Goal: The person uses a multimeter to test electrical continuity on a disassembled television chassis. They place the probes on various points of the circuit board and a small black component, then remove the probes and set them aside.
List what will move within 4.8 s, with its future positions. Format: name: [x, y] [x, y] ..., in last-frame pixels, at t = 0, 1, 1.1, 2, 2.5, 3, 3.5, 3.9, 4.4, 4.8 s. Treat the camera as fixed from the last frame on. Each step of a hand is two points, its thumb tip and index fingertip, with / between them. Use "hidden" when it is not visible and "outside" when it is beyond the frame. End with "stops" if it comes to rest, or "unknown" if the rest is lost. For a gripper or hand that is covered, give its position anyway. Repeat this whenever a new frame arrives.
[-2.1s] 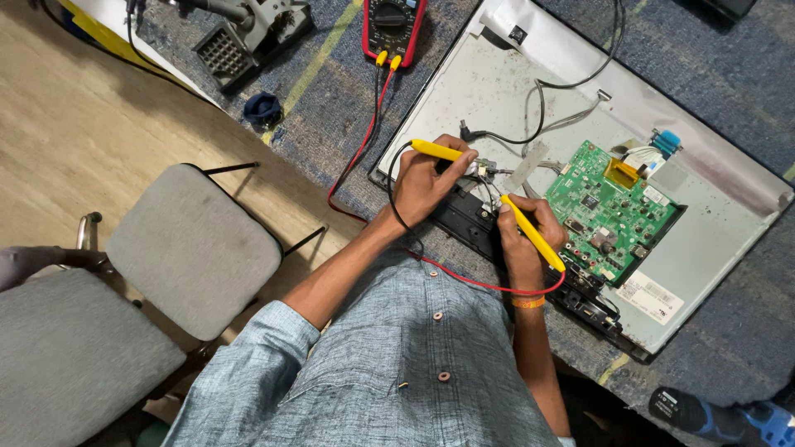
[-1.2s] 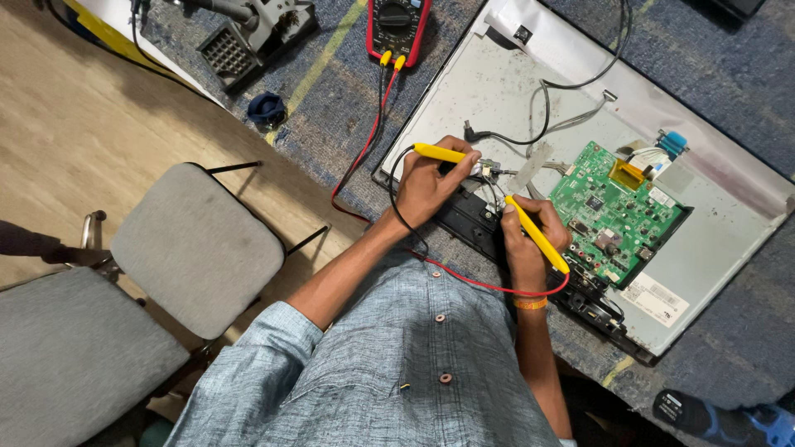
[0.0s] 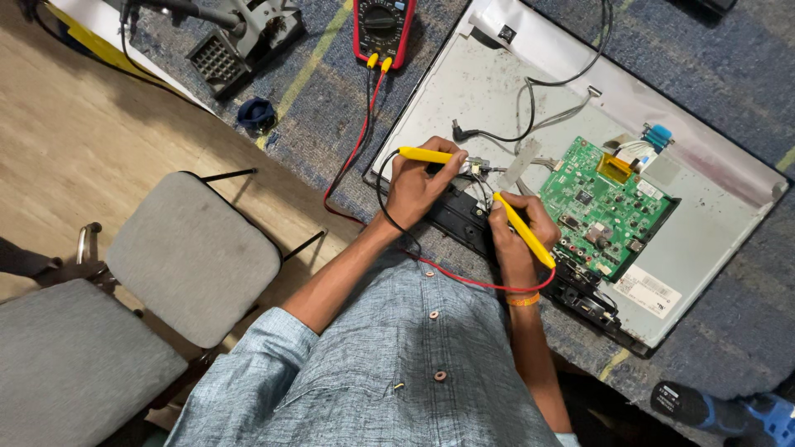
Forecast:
yellow probe with black lead: [426, 155] [422, 155] [421, 155] [423, 155] [424, 154] [370, 169] [405, 172] [472, 156] [463, 141] [427, 140]
yellow probe with red lead: [524, 231] [520, 227] [519, 227] [522, 226] [523, 225] [496, 202] [570, 201] [549, 188] [539, 186] [536, 183]
small black speaker: [466, 168] [466, 168] [466, 168] [466, 168] [466, 168] [451, 164] [528, 146] [506, 156] [495, 159] [489, 152]
left hand: [462, 155]/[457, 154] [459, 155]/[453, 154] [459, 155]/[453, 155] [460, 156]/[454, 155] [460, 155]/[455, 154] [401, 151]/[412, 144] [436, 164]/[439, 154] [499, 163]/[487, 149] [492, 162]/[474, 160] [454, 133]/[456, 140]
right hand: [500, 202]/[505, 199] [495, 199]/[501, 194] [494, 200]/[501, 195] [496, 199]/[503, 194] [497, 198]/[504, 192] [473, 182]/[476, 161] [540, 158]/[543, 132] [520, 169]/[522, 143] [511, 166]/[514, 143] [496, 164]/[514, 143]

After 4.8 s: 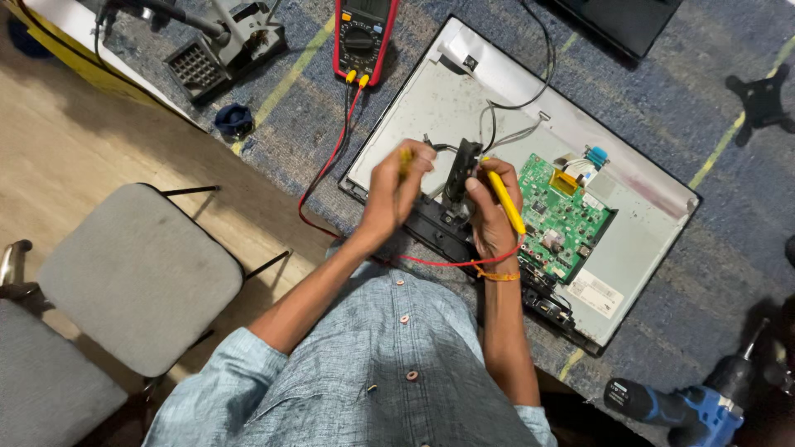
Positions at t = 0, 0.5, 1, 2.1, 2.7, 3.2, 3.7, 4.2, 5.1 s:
yellow probe with black lead: [406, 159] [372, 194] [396, 189] [407, 194] [424, 206] [431, 215] [429, 215] [426, 179] [439, 169]
yellow probe with red lead: [504, 200] [469, 203] [494, 250] [493, 247] [490, 246] [489, 248] [492, 247] [500, 253] [494, 256]
small black speaker: [462, 171] [437, 172] [440, 175] [440, 175] [440, 175] [440, 175] [440, 175] [443, 174] [452, 170]
left hand: [431, 153]/[432, 160] [403, 178]/[400, 172] [425, 192]/[425, 180] [434, 197]/[434, 182] [446, 204]/[443, 186] [451, 212]/[444, 196] [448, 213]/[441, 194] [450, 185]/[447, 178] [460, 179]/[457, 171]
right hand: [469, 182]/[484, 163] [448, 180]/[458, 164] [472, 224]/[478, 216] [470, 217]/[478, 212] [468, 217]/[477, 209] [468, 218]/[477, 214] [471, 218]/[477, 214] [481, 221]/[488, 216] [477, 224]/[484, 219]

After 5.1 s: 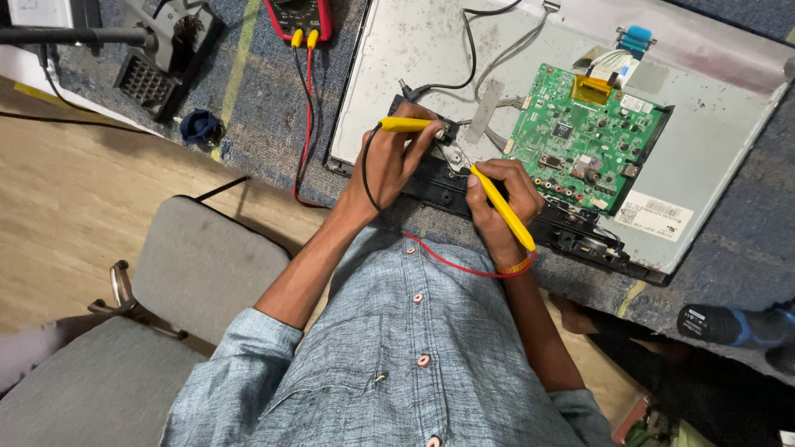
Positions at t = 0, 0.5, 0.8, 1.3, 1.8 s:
yellow probe with black lead: [409, 124] [412, 127] [411, 131] [421, 133] [424, 138]
yellow probe with red lead: [502, 207] [493, 203] [488, 205] [474, 219] [472, 222]
small black speaker: [426, 119] [426, 121] [421, 121] [402, 118] [402, 118]
left hand: [437, 129]/[431, 120] [438, 130]/[432, 123] [438, 135]/[434, 127] [440, 141]/[426, 136] [441, 146]/[425, 142]
right hand: [475, 175]/[482, 167] [465, 171]/[472, 165] [462, 173]/[469, 167] [454, 183]/[456, 176] [452, 183]/[455, 178]

